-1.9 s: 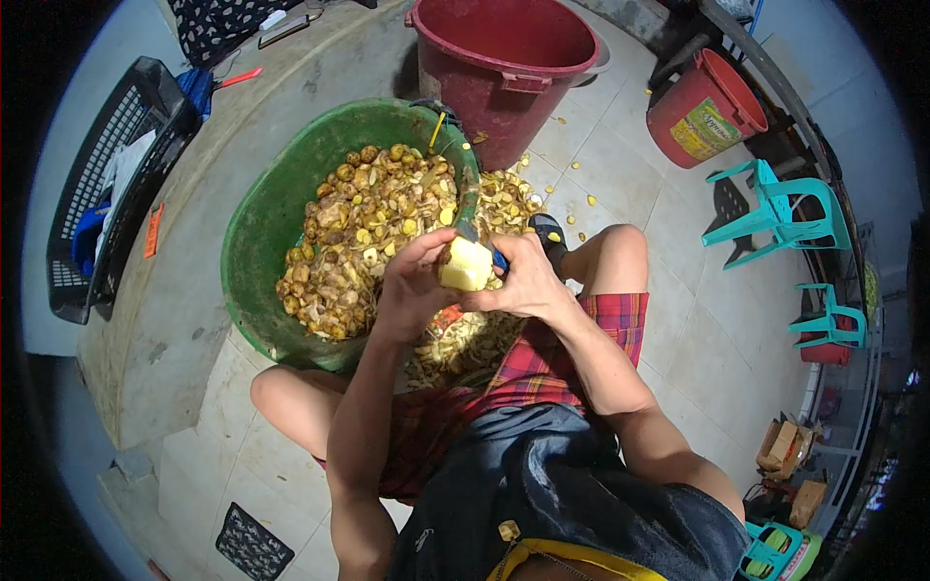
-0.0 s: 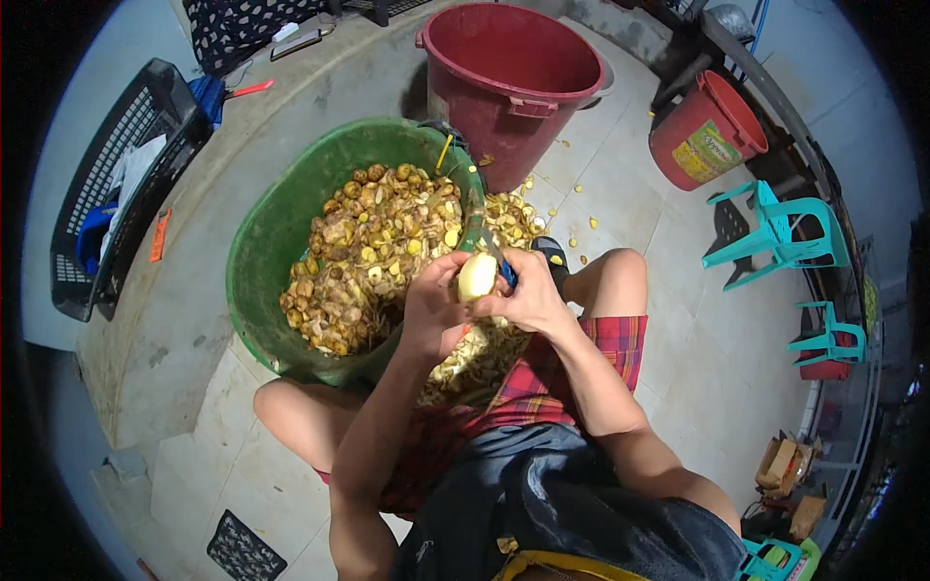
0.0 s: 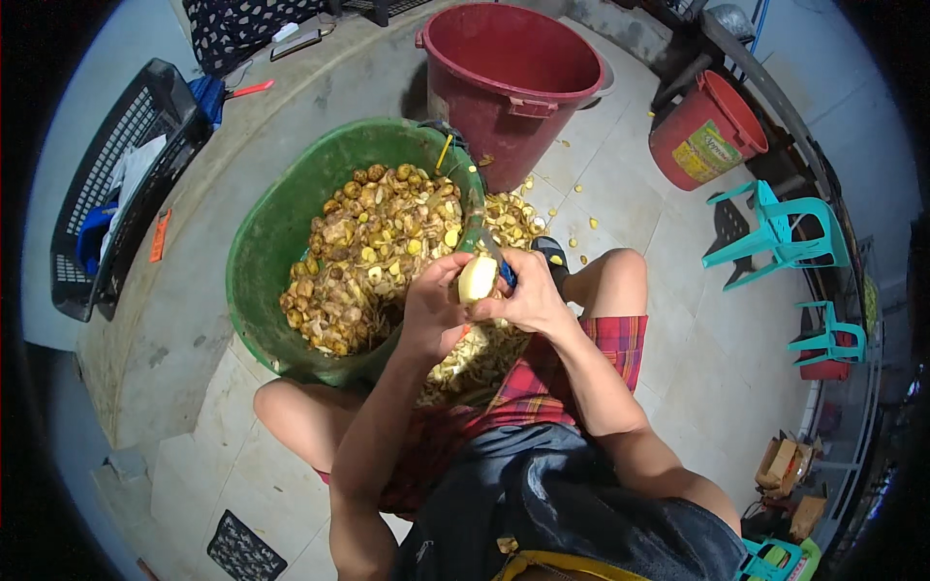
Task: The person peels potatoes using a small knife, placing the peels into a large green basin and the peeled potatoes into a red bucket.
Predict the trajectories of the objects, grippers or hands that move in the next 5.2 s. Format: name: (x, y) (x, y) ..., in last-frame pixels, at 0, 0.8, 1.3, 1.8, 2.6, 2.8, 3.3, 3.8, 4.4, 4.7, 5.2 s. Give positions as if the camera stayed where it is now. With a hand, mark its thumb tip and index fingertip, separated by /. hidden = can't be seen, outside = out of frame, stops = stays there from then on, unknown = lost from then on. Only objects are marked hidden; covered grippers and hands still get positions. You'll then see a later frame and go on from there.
pale peeled potato: (478, 279) (476, 282) (479, 282) (482, 289) (482, 272) (488, 276) (479, 260) (490, 270) (485, 254) (500, 251) (493, 261)
blue-handled knife: (504, 269) (500, 286) (504, 271) (505, 283) (512, 260) (515, 265) (516, 281) (518, 259) (519, 268) (526, 255) (528, 256)
left hand: (471, 308)/(471, 256) (479, 315)/(468, 262) (478, 314)/(468, 253) (484, 328)/(481, 262) (481, 299)/(469, 237) (487, 309)/(480, 244) (496, 298)/(465, 234) (481, 298)/(478, 239) (494, 289)/(469, 235) (487, 274)/(471, 231) (479, 275)/(471, 237)
right hand: (470, 309)/(488, 281) (464, 314)/(485, 281) (475, 315)/(495, 282) (471, 326)/(484, 289) (477, 307)/(506, 278) (479, 314)/(497, 274) (485, 288)/(510, 274) (480, 309)/(497, 268) (492, 270)/(517, 272) (534, 247)/(527, 289) (487, 287)/(521, 267)

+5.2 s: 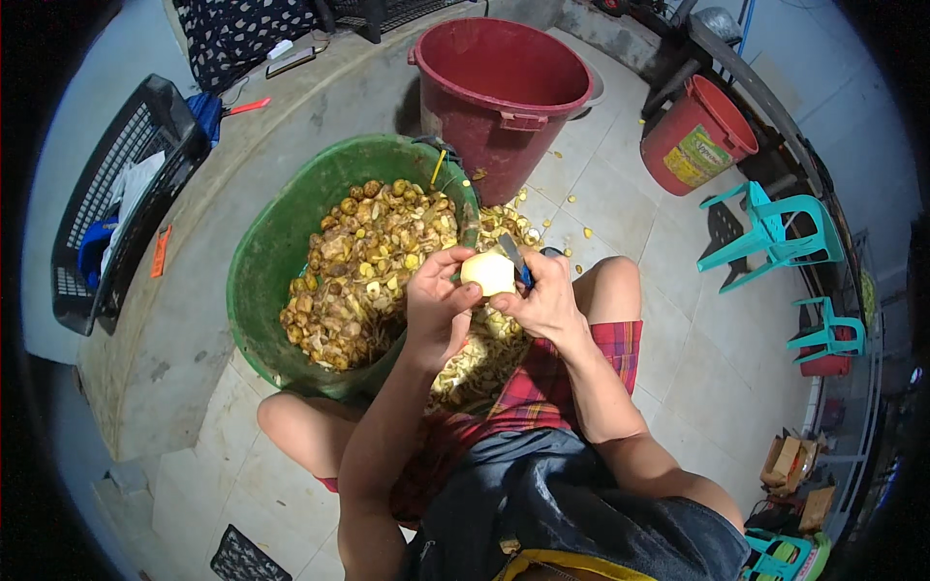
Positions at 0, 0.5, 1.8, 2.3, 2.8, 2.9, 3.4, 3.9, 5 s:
pale peeled potato: (488, 273) (480, 262) (486, 344) (487, 54) hidden hidden hidden hidden hidden
blue-handled knife: (522, 267) (511, 285) (574, 268) (608, 285) (484, 314) (471, 340) (492, 335) hidden (485, 285)
orange Y-shaped peeler: (456, 345) (456, 345) (456, 345) (456, 345) (456, 345) (456, 345) hidden hidden (502, 278)
left hand: (475, 287)/(466, 250) (472, 280)/(458, 245) (489, 338)/(489, 330) (485, 132)/(494, 128) (357, 285)/(353, 257) (338, 275)/(330, 244) (266, 298)/(263, 293) (355, 335)/(343, 335) (463, 288)/(449, 269)
right hand: (482, 298)/(516, 278) (484, 287)/(507, 290) (595, 241)/(566, 277) (627, 253)/(602, 284) (508, 332)/(502, 323) (490, 346)/(485, 343) (463, 349)/(456, 340) (477, 357)/(465, 347) (494, 295)/(499, 286)

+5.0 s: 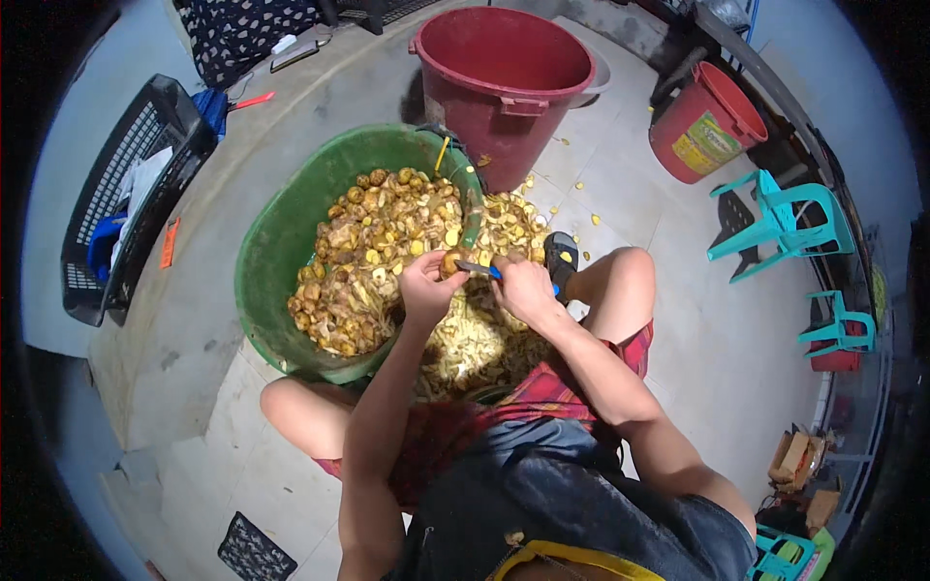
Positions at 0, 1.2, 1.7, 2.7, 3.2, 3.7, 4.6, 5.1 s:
blue-handled knife: (488, 270) (543, 220) (529, 226) (497, 233) (500, 246) (512, 261) (500, 263) (535, 218)
orange Y-shaped peeler: (504, 263) (539, 235) (516, 242) (483, 248) (484, 271) (491, 287) (484, 284) (497, 241)
small brown potato: (450, 264) (465, 332) hidden hidden hidden hidden hidden hidden
medium yellow potato: hidden hidden hidden hidden (466, 239) (469, 252) (469, 251) (467, 262)
left hand: (466, 273)/(452, 254) (476, 335)/(465, 324) (354, 266)/(353, 261) (377, 241)/(368, 231) (481, 250)/(465, 218) (463, 269)/(453, 236) (461, 267)/(455, 231) (465, 272)/(467, 240)
right hand: (497, 280)/(502, 272) (539, 229)/(544, 228) (523, 233)/(528, 229) (491, 254)/(497, 233) (489, 264)/(500, 237) (501, 275)/(511, 256) (481, 284)/(493, 258) (498, 234)/(502, 222)

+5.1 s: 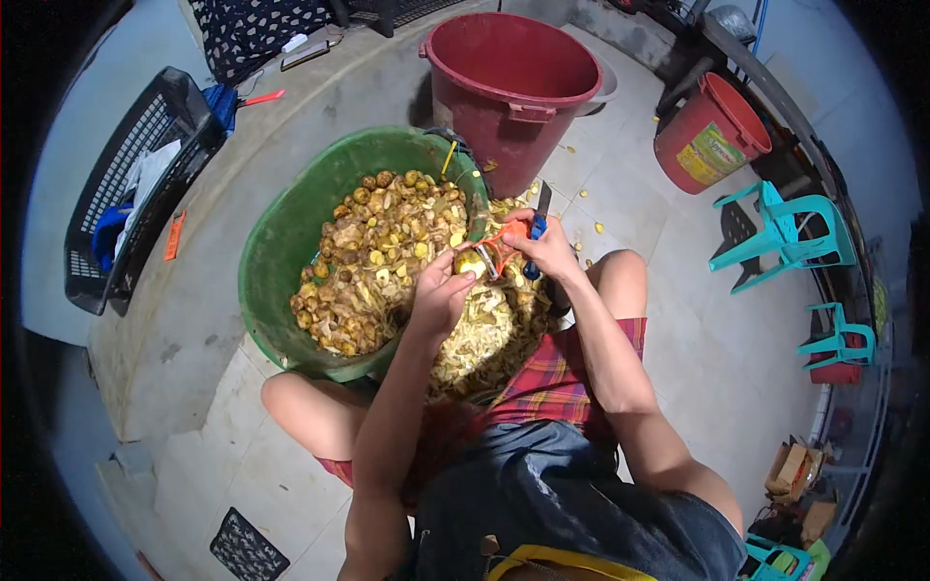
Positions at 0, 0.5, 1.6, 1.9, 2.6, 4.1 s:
blue-handled knife: (539, 222) (556, 222) (557, 226) (558, 228) (555, 229) (562, 225)
orange Y-shaped peeler: (501, 244) (516, 240) (516, 241) stops
medium yellow potato: (471, 264) (484, 278) (477, 268) (472, 269) (480, 272) (484, 284)
left hand: (469, 274)/(471, 243) (478, 286)/(484, 257) (475, 279)/(473, 247) (473, 281)/(469, 246) (479, 288)/(476, 254) (483, 300)/(488, 263)
right hand: (502, 238)/(507, 226) (520, 227)/(522, 221) (518, 229)/(522, 226) stops

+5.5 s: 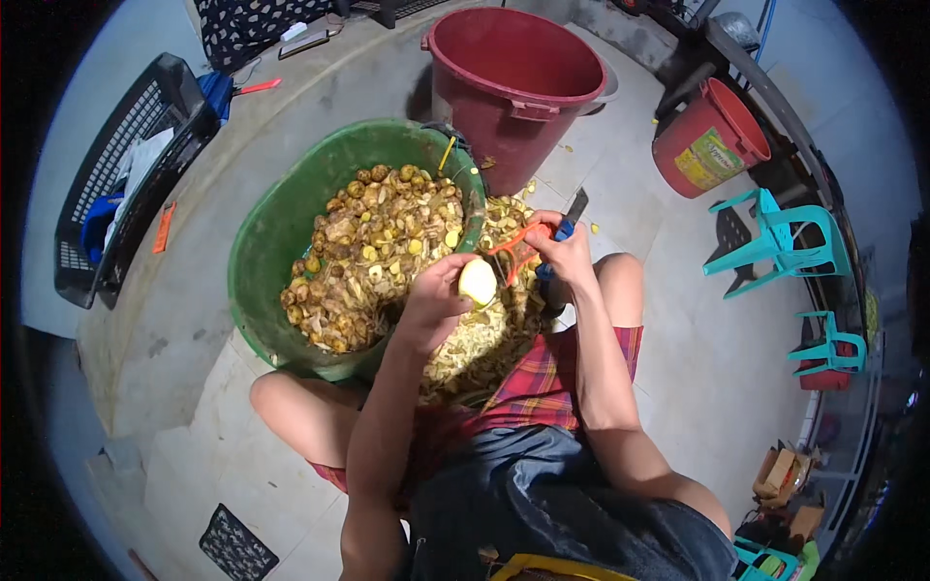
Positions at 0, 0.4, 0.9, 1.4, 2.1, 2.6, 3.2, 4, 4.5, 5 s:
blue-handled knife: (565, 228) (567, 230) (564, 225) (563, 238) (568, 225) (565, 239) (475, 271) (507, 249) (557, 227) (551, 223)
orange Y-shaped peeler: (517, 250) (515, 255) (514, 244) (510, 262) (518, 243) (502, 252) (463, 287) (484, 279) (504, 257) (503, 257)
medium yellow potato: (477, 283) (471, 270) (479, 280) (475, 273) (477, 271) (465, 262) (442, 252) (447, 260) (446, 269) (470, 288)
left hand: (474, 300)/(475, 257) (472, 295)/(466, 250) (480, 303)/(473, 253) (475, 295)/(470, 252) (472, 291)/(468, 248) (457, 276)/(465, 242) (437, 261)/(440, 234) (456, 274)/(438, 241) (457, 286)/(441, 246) (477, 311)/(469, 270)
right hand: (523, 236)/(528, 229) (523, 238)/(528, 229) (523, 233)/(528, 226) (519, 241)/(526, 230) (526, 230)/(531, 220) (521, 231)/(530, 219) (484, 273)/(475, 249) (504, 256)/(498, 241) (517, 237)/(518, 232) (510, 229)/(512, 225)

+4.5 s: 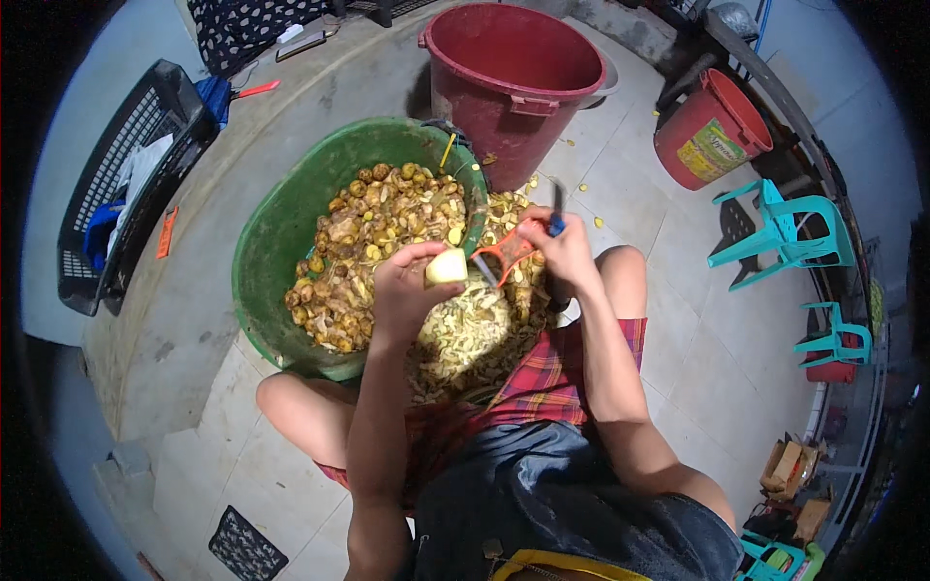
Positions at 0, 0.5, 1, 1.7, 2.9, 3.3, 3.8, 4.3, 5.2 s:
blue-handled knife: (557, 222) (550, 218) (553, 230) (563, 224) (617, 210) (611, 213) (574, 215) (544, 214) (524, 231)
orange Y-shaped peeler: (504, 254) (503, 254) (498, 258) (513, 245) (564, 213) (567, 217) (532, 238) (509, 240) (492, 255)
medium yellow potato: (446, 267) (470, 286) (467, 274) (457, 267) (470, 262) (464, 35) hidden hidden hidden
left hand: (458, 284)/(441, 245) (478, 309)/(469, 268) (467, 288)/(469, 258) (455, 276)/(451, 241) (449, 236)/(473, 239) (501, 176)/(512, 160) (343, 278)/(334, 275) (308, 298)/(303, 295) (315, 281)/(305, 276)
right hand: (516, 233)/(517, 228) (509, 225)/(511, 222) (515, 226)/(519, 221) (522, 224)/(524, 220) (582, 197)/(585, 189) (580, 203)/(582, 198) (542, 216)/(547, 208) (520, 221)/(527, 211) (503, 239)/(508, 225)

